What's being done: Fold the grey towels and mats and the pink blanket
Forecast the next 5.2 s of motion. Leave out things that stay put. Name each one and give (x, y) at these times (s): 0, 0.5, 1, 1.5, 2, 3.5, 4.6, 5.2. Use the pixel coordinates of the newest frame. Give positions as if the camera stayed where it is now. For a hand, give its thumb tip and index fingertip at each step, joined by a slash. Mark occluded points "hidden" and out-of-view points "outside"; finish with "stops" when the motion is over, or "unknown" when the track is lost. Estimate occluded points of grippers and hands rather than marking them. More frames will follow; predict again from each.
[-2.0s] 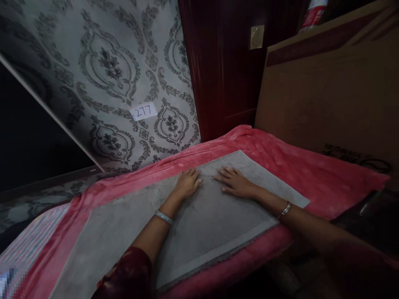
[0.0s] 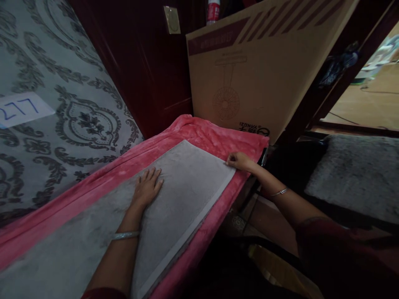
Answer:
grey towel: (128, 221) (127, 220) (127, 219) (128, 219) (127, 219) (127, 218) (133, 211) (133, 211)
right hand: (225, 163)/(228, 164) (226, 165)/(228, 164) (223, 157)/(228, 162) (223, 167)/(231, 166) (217, 158)/(224, 165) (220, 161)/(224, 164) (208, 173)/(208, 161) (207, 177)/(208, 164)

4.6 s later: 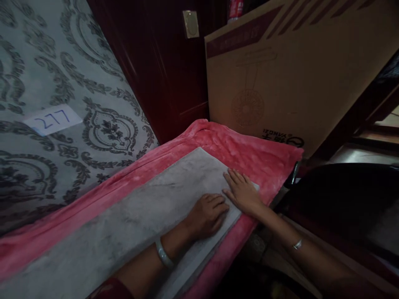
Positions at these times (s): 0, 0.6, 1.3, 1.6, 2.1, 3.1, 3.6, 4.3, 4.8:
grey towel: (140, 224) (140, 224) (141, 215) (139, 211) (139, 208) (147, 201) (136, 224) (130, 224) (130, 224)
left hand: (225, 214)/(231, 203) (208, 178)/(210, 167) (197, 150)/(195, 152) (196, 150)/(195, 152) (196, 150)/(194, 153) (201, 147)/(198, 149) (183, 156)/(184, 156) (194, 163)/(193, 155) (202, 158)/(204, 151)
right hand: (224, 186)/(224, 172) (223, 190)/(224, 175) (223, 192)/(223, 174) (223, 193)/(223, 174) (223, 193)/(222, 174) (223, 193)/(222, 175) (218, 182)/(219, 169) (217, 200)/(216, 181) (208, 169)/(208, 158)

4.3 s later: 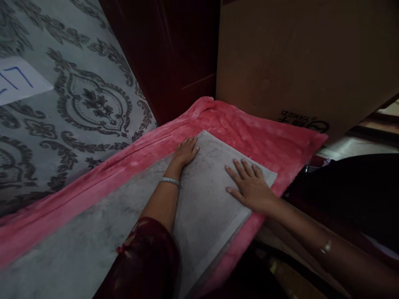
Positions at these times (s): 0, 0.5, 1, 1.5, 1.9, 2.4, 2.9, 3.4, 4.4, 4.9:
left hand: (198, 148)/(197, 139) (209, 143)/(210, 134) (211, 145)/(210, 137) (188, 155)/(192, 146) (188, 160)/(190, 150) (173, 166)/(180, 155) (171, 176)/(176, 164) (152, 184)/(159, 172) (126, 213)/(134, 194) (122, 222)/(129, 205)
right hand: (226, 189)/(224, 168) (217, 155)/(216, 143) (239, 175)/(240, 158) (199, 169)/(192, 155) (217, 201)/(204, 186) (197, 206)/(183, 186) (210, 244)/(189, 225) (166, 231)/(150, 211) (145, 257)/(131, 237) outside

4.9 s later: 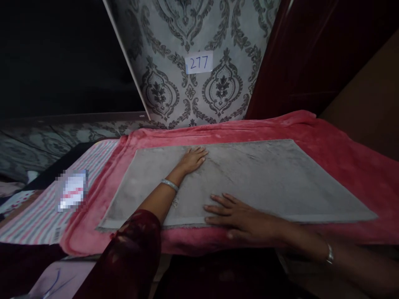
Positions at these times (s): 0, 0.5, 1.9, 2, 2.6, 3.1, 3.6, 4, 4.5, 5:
grey towel: (221, 179) (221, 179) (220, 174) (219, 174) (214, 170) (213, 177) (213, 178) (217, 181) stops
left hand: (204, 159)/(208, 153) (170, 175)/(170, 164) (124, 193)/(125, 194) (123, 199)/(122, 202) (115, 208)/(116, 212) (112, 208)/(116, 211) (111, 209)/(116, 211) (137, 173)/(140, 165) (158, 160)/(152, 154) (156, 158)/(150, 152)
right hand: (225, 238)/(206, 221) (199, 178)/(193, 165) (162, 229)/(147, 214) (160, 201)/(150, 189) (136, 249)/(122, 233) (131, 200)/(128, 187) (136, 181)/(136, 169) (148, 166)/(147, 158) (160, 165)/(161, 156) (176, 159)/(178, 150)

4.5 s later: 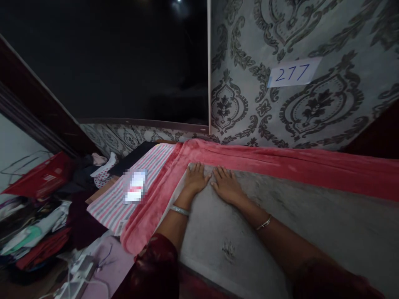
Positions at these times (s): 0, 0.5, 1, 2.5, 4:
left hand: (210, 175)/(203, 165) (209, 172)/(202, 163) (208, 171)/(204, 162) (248, 192)/(249, 177) (246, 188)/(248, 174)
right hand: (212, 182)/(213, 170) (232, 182)/(234, 170) (281, 188)/(281, 175) (307, 202)/(297, 181) (392, 217)/(381, 198)

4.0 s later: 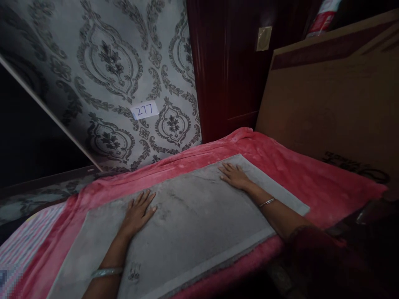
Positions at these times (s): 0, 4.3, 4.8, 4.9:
left hand: (154, 207)/(155, 194) (89, 213)/(87, 218) (159, 197)/(157, 183) (175, 204)/(173, 188)
right hand: (220, 176)/(218, 168) (244, 158)/(248, 163) unknown

